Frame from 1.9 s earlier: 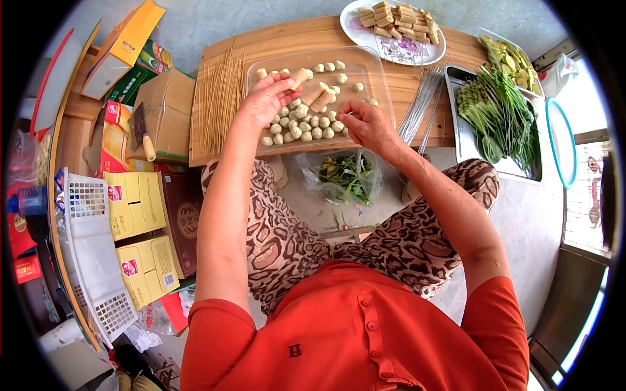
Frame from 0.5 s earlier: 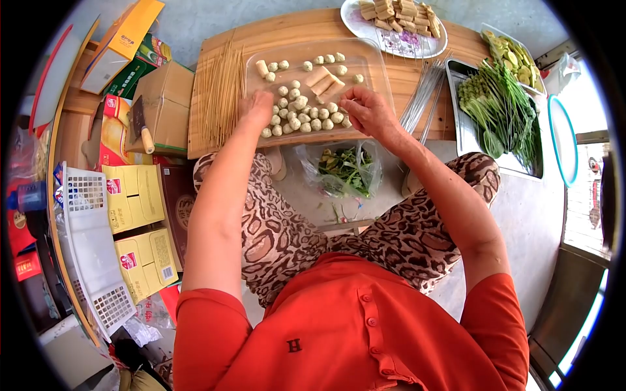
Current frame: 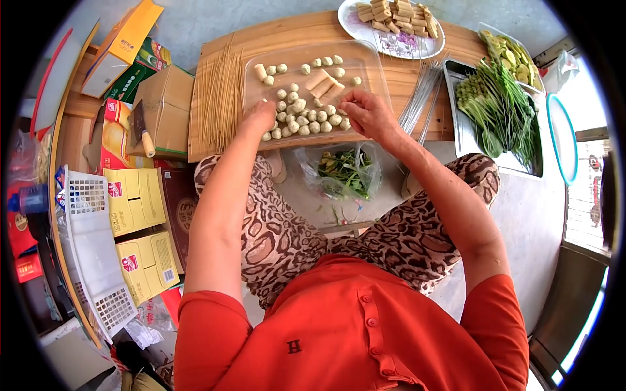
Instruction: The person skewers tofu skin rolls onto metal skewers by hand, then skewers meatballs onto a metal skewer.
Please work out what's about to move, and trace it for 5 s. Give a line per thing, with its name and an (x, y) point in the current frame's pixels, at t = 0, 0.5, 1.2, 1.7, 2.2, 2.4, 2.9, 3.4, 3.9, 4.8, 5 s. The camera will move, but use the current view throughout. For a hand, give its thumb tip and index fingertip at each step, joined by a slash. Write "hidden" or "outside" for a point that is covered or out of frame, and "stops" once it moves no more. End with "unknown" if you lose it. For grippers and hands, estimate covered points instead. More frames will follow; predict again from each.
metal skewer with tofu skin rolls: (331, 93) (330, 95) (319, 99) (320, 98) (320, 98) (320, 97) (320, 95) (319, 94) (318, 94) (295, 80) (301, 73)
tofu skin roll: (316, 80) (315, 82) (303, 87) (303, 86) (304, 85) (304, 83) (306, 81) (305, 79) (304, 79) (276, 66) (281, 58)
tofu skin roll: hidden (263, 98) (288, 73) (289, 72) (291, 72) (295, 73) (301, 74) (301, 71) (301, 71) (273, 61) (273, 53)
left hand: (266, 114)/(269, 110) (262, 113)/(262, 110) (281, 73)/(286, 73) (281, 71)/(286, 73) (283, 72)/(288, 73) (288, 73)/(292, 72) (296, 74)/(298, 73) (296, 72)/(299, 71) (297, 73)/(302, 72) (268, 62)/(271, 63) (265, 60)/(269, 62)

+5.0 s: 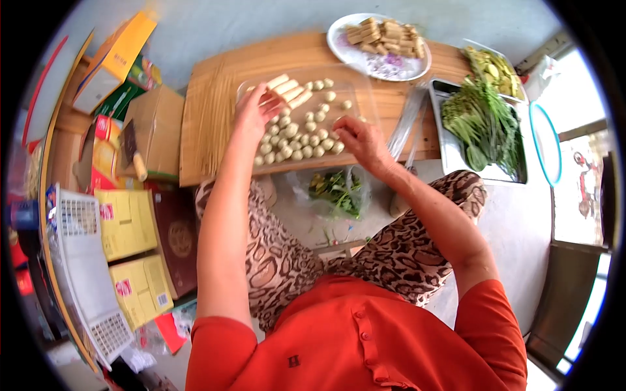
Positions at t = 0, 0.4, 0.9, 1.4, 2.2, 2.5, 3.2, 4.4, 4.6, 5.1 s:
metal skewer with tofu skin rolls: (303, 102) (356, 60) (405, 24) (409, 30) (412, 37) stops
tofu skin roll: (286, 87) (344, 43) (397, 13) (403, 20) (409, 30) (409, 30) (409, 30) hidden hidden hidden
tofu skin roll: (278, 81) (339, 37) (395, 9) (401, 17) (406, 25) (406, 25) (406, 25) hidden hidden hidden
metal skewer: hidden hidden hidden hidden hidden (418, 131) (427, 117) (379, 95) (386, 92) (385, 101)
left hand: (263, 85)/(266, 87) (270, 79)/(273, 80) (280, 75)/(287, 76) (278, 77)/(285, 76) (273, 90)/(277, 88) (275, 91)/(279, 90) (238, 117)/(242, 114) (273, 151)/(273, 144) (331, 137)/(334, 127) (272, 117)/(264, 108)
right hand: (341, 132)/(340, 129) (382, 98)/(380, 96) (412, 47)/(412, 48) (413, 51)/(416, 54) (406, 130)/(407, 138) (410, 131)/(408, 138) (423, 116)/(420, 120) (377, 85)/(372, 92) (385, 84)/(378, 90) (385, 90)/(378, 96)

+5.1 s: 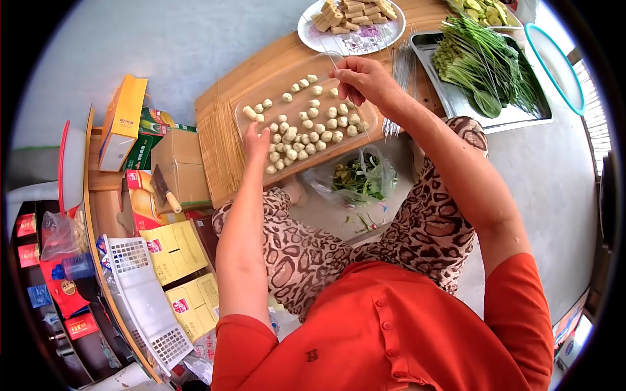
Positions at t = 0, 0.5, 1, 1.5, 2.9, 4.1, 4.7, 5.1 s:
metal skewer: (341, 80) (330, 87) (335, 86) (344, 84) (311, 218) (303, 208) stops
left hand: (269, 128)/(260, 122) (265, 112)/(261, 104) (276, 110)/(274, 102) (285, 152)/(278, 141) (234, 149)/(246, 145) stops
right hand: (336, 70)/(334, 79) (323, 74)/(320, 82) (327, 73)/(325, 81) (337, 74)/(333, 82) (321, 226)/(315, 226) (311, 213)/(304, 214) stops

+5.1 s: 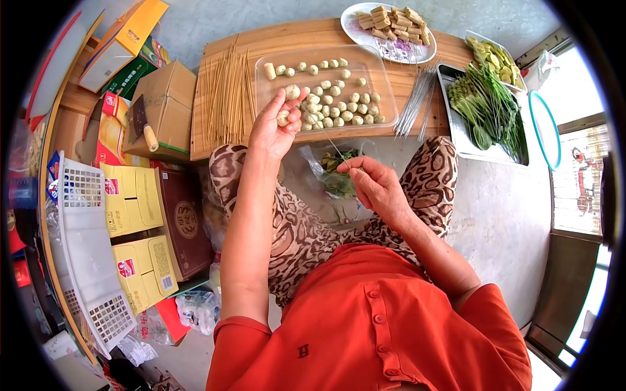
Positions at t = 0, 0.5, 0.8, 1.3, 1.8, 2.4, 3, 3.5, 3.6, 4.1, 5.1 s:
metal skewer: (345, 162) (341, 158) (339, 154) (348, 148) (346, 166) (342, 165) (338, 160) (336, 154) (337, 152) (369, 151) (364, 166)
pale meatball: (292, 92) (297, 94) (302, 95) (321, 105) (316, 125) (313, 123) (309, 116) (309, 110) (314, 113) (356, 121) (350, 141)
pale meatball: (283, 118) (285, 119) (289, 121) (290, 107) (291, 97) (292, 96) (295, 96) (301, 97) (307, 100) (349, 108) (342, 126)
left hand: (278, 90)/(292, 92) (283, 91)/(295, 93) (289, 93)/(301, 96) (283, 98)/(291, 95) (284, 92)/(295, 89) (284, 92)/(295, 88) (288, 92)/(298, 87) (294, 94)/(306, 89) (299, 97)/(311, 91) (298, 88)/(306, 87) (309, 95)/(314, 95)
right hand: (354, 170)/(342, 170) (348, 166)/(336, 165) (344, 160)/(334, 160) (355, 153)/(343, 154) (356, 173)/(343, 175) (349, 171)/(338, 172) (344, 166)/(334, 167) (340, 157)/(331, 159) (339, 153)/(330, 156) (373, 154)/(362, 155) (372, 172)/(362, 173)

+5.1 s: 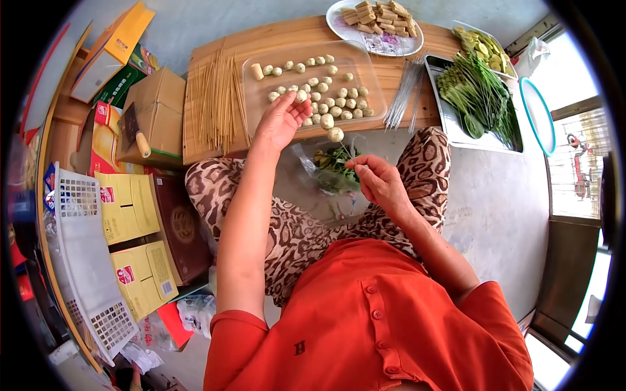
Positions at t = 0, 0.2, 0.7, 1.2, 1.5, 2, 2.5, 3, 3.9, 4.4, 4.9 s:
metal skewer: (351, 159) (347, 158) (343, 159) (342, 156) (341, 153) (342, 149) (343, 148) (344, 145) (364, 156) (355, 158) (345, 157)
pale meatball: (335, 135) (330, 134) (326, 133) (326, 131) (324, 127) (326, 121) (328, 120) (332, 123) (358, 143) (348, 145) (336, 143)
pale meatball: (327, 121) (321, 121) (317, 120) (317, 118) (316, 115) (318, 108) (320, 107) (324, 111) (351, 129) (340, 131) (328, 129)
pale meatball: (300, 96) (297, 97) (298, 97) (304, 99) (305, 99) (311, 97) (312, 96) (317, 99) (344, 118) (332, 121) (319, 117)
left hand: (293, 92)/(299, 93) (289, 94)/(296, 94) (288, 94)/(296, 94) (293, 95)/(304, 96) (296, 95)/(307, 96) (306, 96)/(315, 95) (315, 100)/(315, 94) (320, 103)/(319, 97) (298, 123)/(287, 120) (294, 92)/(296, 91) (290, 88)/(294, 86)
right hand: (359, 165)/(349, 167) (354, 165)/(344, 166) (350, 163)/(340, 165) (349, 160)/(340, 163) (347, 158)/(338, 159) (348, 153)/(339, 154) (348, 152)/(340, 153) (348, 146)/(338, 149) (369, 156)/(359, 160) (360, 158)/(350, 161) (349, 158)/(339, 161)

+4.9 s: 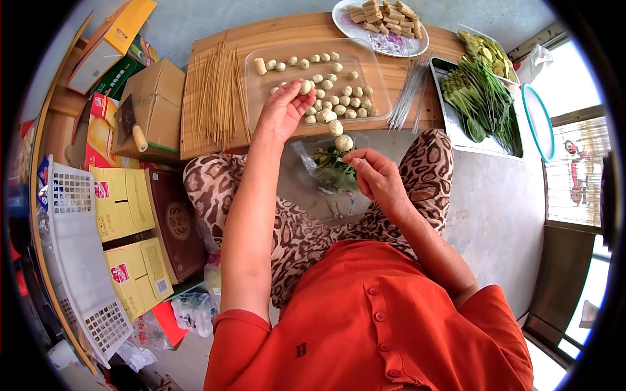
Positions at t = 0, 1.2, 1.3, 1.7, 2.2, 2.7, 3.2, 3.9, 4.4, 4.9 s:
metal skewer: (352, 157) (351, 150) (353, 149) (349, 145) (320, 156) (324, 153) (324, 151) (325, 154) (323, 153) (360, 84)
pale meatball: (343, 143) (343, 135) (345, 135) (342, 130) (312, 144) (315, 139) (315, 137) (317, 139) (304, 126) (344, 57)
pale meatball: (335, 128) (336, 122) (337, 120) (334, 113) (302, 129) (306, 124) (302, 121) (307, 125) (294, 113) (338, 46)
pale meatball: (328, 115) (327, 109) (330, 107) (325, 100) (292, 115) (294, 108) (291, 107) (299, 112) (286, 102) (330, 36)
pale meatball: (304, 87) (318, 91) (319, 91) (316, 79) (281, 97) (286, 94) (284, 94) (292, 97) (280, 90) (323, 27)
left hand: (296, 84)/(300, 82) (310, 88)/(309, 85) (313, 87)/(313, 83) (290, 81)/(312, 81) (259, 92)/(293, 87) (261, 91)/(297, 87) (267, 92)/(304, 91) (278, 96)/(316, 95) (265, 92)/(296, 90) (268, 62)/(274, 65)
right hand: (357, 158)/(345, 161) (354, 151)/(346, 153) (356, 151)/(347, 153) (352, 151)/(342, 150) (324, 163)/(317, 164) (326, 159)/(320, 160) (328, 154)/(318, 156) (331, 160)/(325, 160) (346, 183)/(340, 183) (375, 111)/(369, 116)

